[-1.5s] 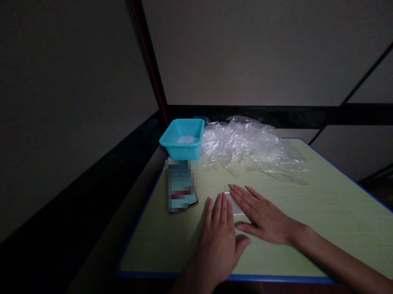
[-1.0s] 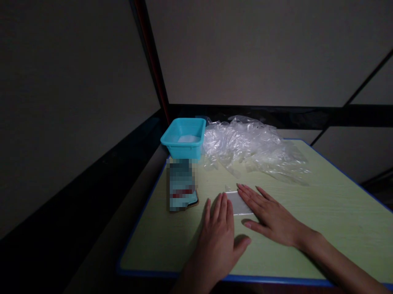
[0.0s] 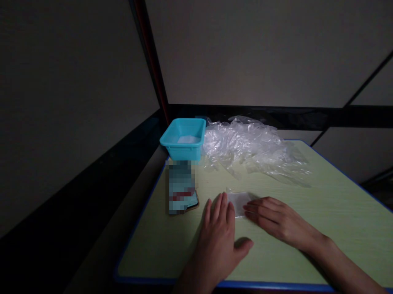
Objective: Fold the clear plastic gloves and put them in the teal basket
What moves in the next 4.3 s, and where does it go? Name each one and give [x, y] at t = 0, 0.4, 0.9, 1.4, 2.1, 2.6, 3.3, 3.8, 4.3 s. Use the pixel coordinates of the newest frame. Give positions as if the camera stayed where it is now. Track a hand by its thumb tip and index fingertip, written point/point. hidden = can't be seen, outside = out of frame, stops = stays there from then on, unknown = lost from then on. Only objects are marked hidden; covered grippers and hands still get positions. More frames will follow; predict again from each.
clear plastic glove: [241, 203] [240, 203] [243, 208] [246, 215] [247, 217] [241, 208] [255, 213] [251, 221] [240, 213]
left hand: [254, 242]/[234, 205] [254, 241]/[234, 206] [235, 223]/[238, 211] [235, 219]/[237, 228] [237, 220]/[237, 227] [232, 213]/[229, 220] [243, 229]/[234, 211] [241, 231]/[245, 220] [236, 220]/[237, 214]
right hand: [256, 223]/[242, 218] [252, 213]/[243, 211] [257, 211]/[247, 209] [254, 206]/[253, 206] [254, 206]/[261, 205] [258, 218]/[260, 215] [255, 213]/[256, 212] [251, 219]/[248, 220] [251, 223]/[243, 206]

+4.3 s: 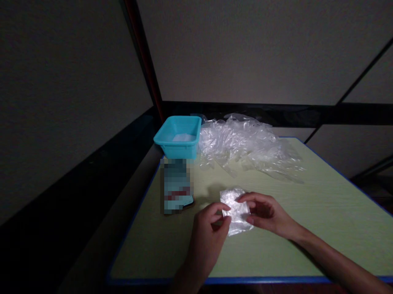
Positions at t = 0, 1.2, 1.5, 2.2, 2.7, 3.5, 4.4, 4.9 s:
clear plastic glove: [235, 212] [238, 214] [238, 214] [231, 188] [207, 134] [179, 130] [182, 130] [176, 126]
left hand: [231, 219]/[233, 212] [229, 216]/[215, 188] [228, 214]/[227, 201] [208, 191]/[206, 177] [189, 165]/[192, 144] [185, 176]/[190, 154] stops
right hand: [246, 221]/[238, 204] [245, 218]/[240, 209] [244, 216]/[239, 208] [235, 192]/[232, 184] [212, 136]/[209, 131] [185, 131]/[175, 127] [183, 128]/[180, 131] [178, 127]/[167, 122]

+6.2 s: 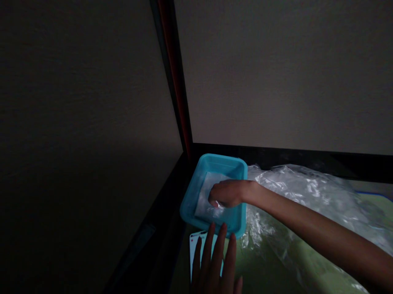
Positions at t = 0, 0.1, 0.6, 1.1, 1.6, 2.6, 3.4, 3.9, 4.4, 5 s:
clear plastic glove: [218, 206] [219, 208] [223, 199] stops
clear plastic glove: hidden hidden hidden hidden [301, 243] outside outside outside outside outside
left hand: [226, 265]/[234, 236] [225, 265]/[235, 237] [223, 266]/[235, 232] [234, 248]/[238, 220] outside outside outside outside unknown
right hand: [223, 203]/[217, 209] [225, 206]/[216, 214] [251, 178]/[243, 183] outside/[379, 280] outside/[308, 273] outside outside outside outside outside

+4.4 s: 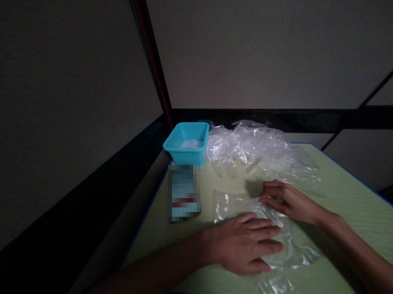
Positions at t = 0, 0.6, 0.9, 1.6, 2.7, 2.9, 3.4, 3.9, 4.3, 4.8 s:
clear plastic glove: [261, 233] [263, 227] [263, 228] [263, 227] [262, 235] [260, 238] [267, 233] [267, 232] [269, 229] [270, 227]
left hand: [273, 273]/[282, 249] [274, 272]/[282, 248] [274, 274]/[283, 249] [273, 273]/[283, 248] [261, 233]/[252, 205] [260, 234]/[251, 204] [256, 232]/[253, 201] [247, 229]/[251, 201] stops
right hand: [261, 199]/[264, 206] [277, 181]/[273, 176] [278, 176]/[273, 172] [278, 176]/[272, 169] [252, 203]/[241, 192] [245, 209]/[231, 191] [259, 205]/[252, 182] [269, 200]/[275, 202] [268, 203]/[276, 198] [292, 196]/[288, 183]

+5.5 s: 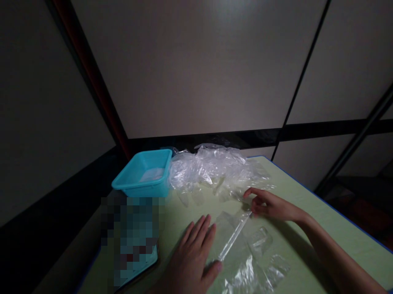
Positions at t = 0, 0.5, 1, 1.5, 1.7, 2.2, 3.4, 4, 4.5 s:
clear plastic glove: [238, 256] [235, 252] [236, 251] [236, 249] [235, 249] [234, 244] [232, 247] [241, 255] [247, 250]
left hand: [215, 264]/[219, 229] [213, 266]/[219, 229] [217, 270]/[217, 230] [221, 271]/[219, 229] [219, 269]/[219, 230] [211, 250]/[218, 230] [205, 267]/[210, 222] [225, 244]/[225, 212] [256, 271]/[258, 232]
right hand: [252, 210]/[244, 202] [240, 202]/[235, 199] [230, 223]/[221, 208] [227, 232]/[216, 207] [231, 227]/[219, 206] [243, 211]/[231, 186] [248, 222]/[234, 204] [255, 209]/[252, 206] [260, 204]/[250, 194]

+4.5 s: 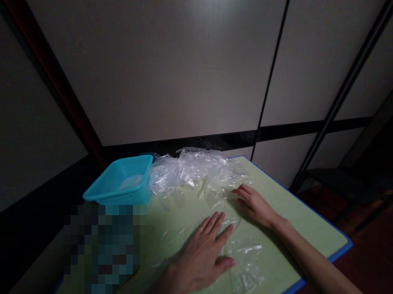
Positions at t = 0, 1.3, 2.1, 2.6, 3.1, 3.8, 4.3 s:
clear plastic glove: [224, 245] [207, 259] [201, 262] [204, 261] [200, 260] [202, 263] [204, 263]
left hand: [231, 263]/[234, 227] [187, 263]/[187, 229] [188, 252]/[186, 223] stops
right hand: [237, 201]/[228, 193] [224, 228]/[214, 207] [218, 252]/[214, 219] [231, 228]/[225, 204] [232, 246]/[225, 214] [250, 264]/[253, 270] [253, 248]/[247, 245]

